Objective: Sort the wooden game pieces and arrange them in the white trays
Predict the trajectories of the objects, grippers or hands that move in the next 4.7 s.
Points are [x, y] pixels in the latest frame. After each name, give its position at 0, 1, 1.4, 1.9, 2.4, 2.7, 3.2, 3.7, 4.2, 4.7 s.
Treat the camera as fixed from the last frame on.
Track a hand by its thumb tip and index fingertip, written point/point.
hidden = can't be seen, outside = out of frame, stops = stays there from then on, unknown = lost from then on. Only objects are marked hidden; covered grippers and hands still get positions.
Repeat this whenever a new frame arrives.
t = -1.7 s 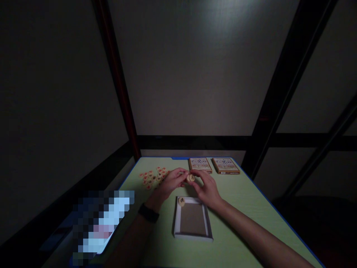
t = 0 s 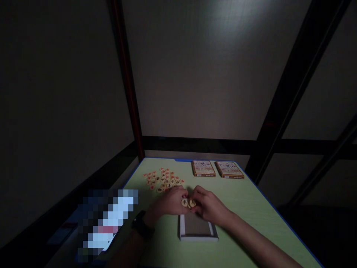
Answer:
left hand: [190, 210]/[186, 203] [188, 208]/[186, 204] [187, 207]/[186, 204] [171, 191]/[174, 186] [158, 190]/[160, 191] [161, 187]/[165, 188] [163, 193]/[162, 193] [158, 187]/[162, 187] [167, 190]/[168, 189] [171, 191]/[172, 189]
right hand: [195, 208]/[191, 204] [194, 207]/[189, 202] [194, 207]/[189, 203] [193, 203]/[189, 200] [195, 194]/[196, 199] [195, 193]/[196, 198] [198, 190]/[197, 195] [199, 188]/[197, 190] [186, 184]/[180, 180] [184, 186]/[176, 182]

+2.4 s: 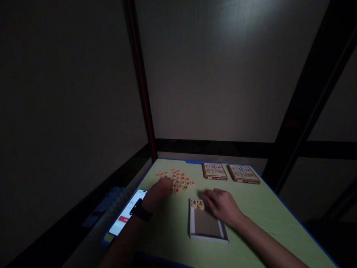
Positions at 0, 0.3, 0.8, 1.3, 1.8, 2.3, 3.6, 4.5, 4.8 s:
left hand: [169, 190]/[171, 191] [172, 187]/[176, 188] [174, 193]/[173, 193] [170, 187]/[173, 188] [178, 191]/[179, 189] [182, 191]/[183, 190] [184, 194]/[183, 192] [182, 189]/[177, 193] [182, 190]/[178, 193]
right hand: [206, 196]/[207, 201] [206, 195]/[206, 200] [208, 193]/[208, 197] [209, 190]/[207, 192] [196, 186]/[190, 182] [194, 187]/[187, 183] [194, 190]/[186, 186] [192, 187]/[185, 185] [194, 184]/[188, 181]

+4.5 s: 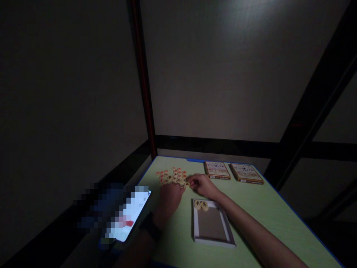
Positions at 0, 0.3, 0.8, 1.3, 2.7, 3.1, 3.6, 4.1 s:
round wooden game piece: hidden hidden [188, 182] [188, 182] [190, 182] [190, 183] [189, 175] [192, 182]
left hand: [183, 189]/[178, 192] [183, 189]/[179, 192] [182, 189]/[180, 191] [181, 189]/[180, 192] [178, 185]/[177, 182] [177, 183]/[176, 181] [181, 181]/[183, 176] [182, 185]/[183, 183]
right hand: [194, 187]/[186, 184] [196, 183]/[190, 180] [199, 185]/[191, 181] [198, 185]/[190, 180] [189, 187]/[187, 183] [189, 187]/[187, 182] [189, 177]/[186, 175] [192, 184]/[193, 183]

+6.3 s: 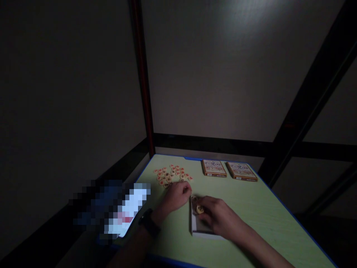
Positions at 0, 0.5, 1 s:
round wooden game piece: [200, 209] [204, 215] [207, 218]
left hand: [188, 190]/[191, 193] [190, 195]/[192, 198] [197, 216]/[198, 211]
right hand: [203, 214]/[196, 210] [203, 222]/[199, 218] [211, 228]/[207, 221]

